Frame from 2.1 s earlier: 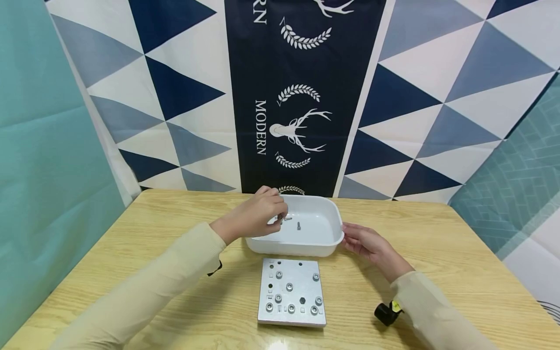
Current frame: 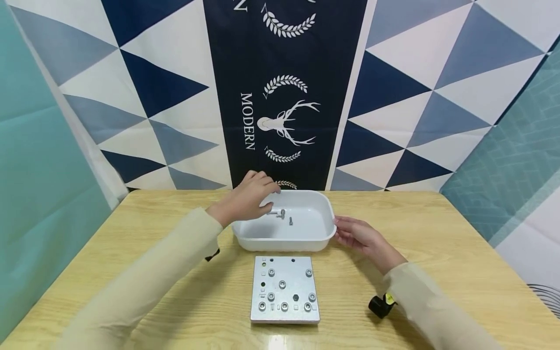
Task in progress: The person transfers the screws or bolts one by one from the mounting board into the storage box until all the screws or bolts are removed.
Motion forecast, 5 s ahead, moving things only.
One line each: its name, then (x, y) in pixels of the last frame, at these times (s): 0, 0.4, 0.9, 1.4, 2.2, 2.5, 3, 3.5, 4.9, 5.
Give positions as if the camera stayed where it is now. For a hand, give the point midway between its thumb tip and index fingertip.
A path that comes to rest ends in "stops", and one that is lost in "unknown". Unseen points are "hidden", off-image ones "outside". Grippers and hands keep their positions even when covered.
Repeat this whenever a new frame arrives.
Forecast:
silver socket-head bolt: (262, 306) (262, 306) (262, 306) (261, 301) (261, 302) hidden hidden hidden (271, 264) (270, 262)
left hand: (285, 198) (271, 237) (272, 290) (271, 302) (270, 302) (270, 301) (270, 300) (271, 299) (280, 263) (280, 259)

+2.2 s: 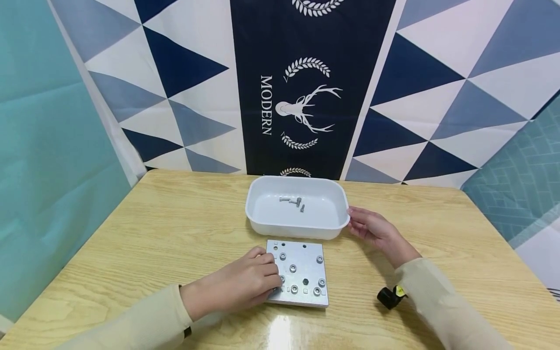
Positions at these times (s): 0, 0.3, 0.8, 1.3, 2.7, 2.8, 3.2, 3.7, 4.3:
silver socket-head bolt: (274, 288) hidden hidden hidden (285, 252) (284, 249) (284, 241) (282, 232) (279, 220)
left hand: (283, 289) (283, 288) (283, 287) (284, 285) (295, 251) (295, 247) (295, 239) (292, 231) (289, 220)

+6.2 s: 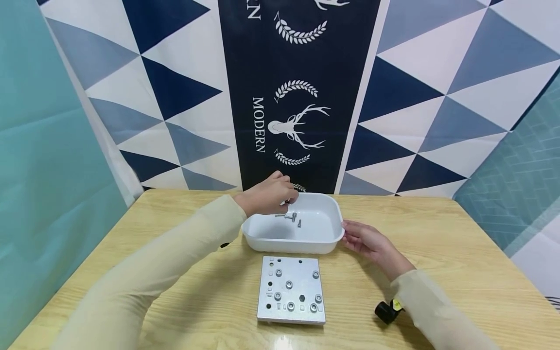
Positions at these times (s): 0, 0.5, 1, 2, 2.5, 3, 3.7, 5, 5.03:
silver socket-head bolt: (286, 202) (290, 201) (257, 215) stops
silver socket-head bolt: (289, 285) (289, 285) (289, 285) (289, 285) (289, 285) (291, 283) (289, 284) (287, 271) (287, 268)
left hand: (298, 206) (302, 205) (305, 204) (290, 247) (301, 279) (301, 286) (301, 285) (301, 267) (301, 265)

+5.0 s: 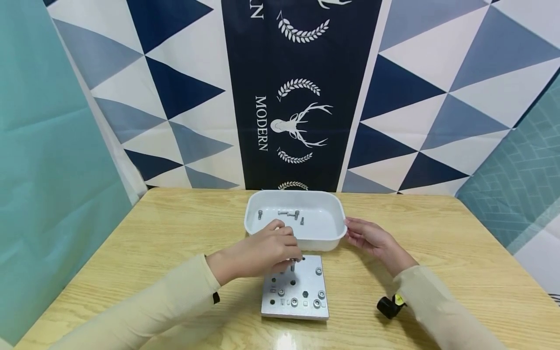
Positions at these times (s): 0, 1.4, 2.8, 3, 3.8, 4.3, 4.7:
silver socket-head bolt: (292, 265) (283, 212) (259, 225) stops
left hand: (305, 263) (294, 209) (294, 251) (297, 268) (300, 297) (302, 303) (304, 300)

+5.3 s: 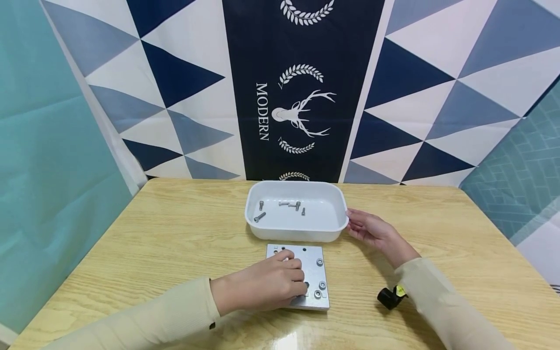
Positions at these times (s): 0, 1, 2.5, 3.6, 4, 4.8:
silver socket-head bolt: (297, 294) (296, 294) (296, 291) (291, 235) (285, 222) (290, 192)
left hand: (306, 293) (305, 291) (305, 288) (302, 236) (296, 221) (301, 197)

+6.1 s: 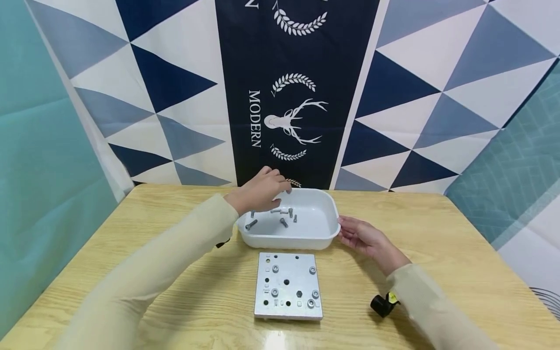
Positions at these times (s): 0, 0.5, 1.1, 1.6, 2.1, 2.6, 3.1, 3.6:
left hand: (295, 198) (290, 230) (306, 271) (309, 289) (310, 294) stops

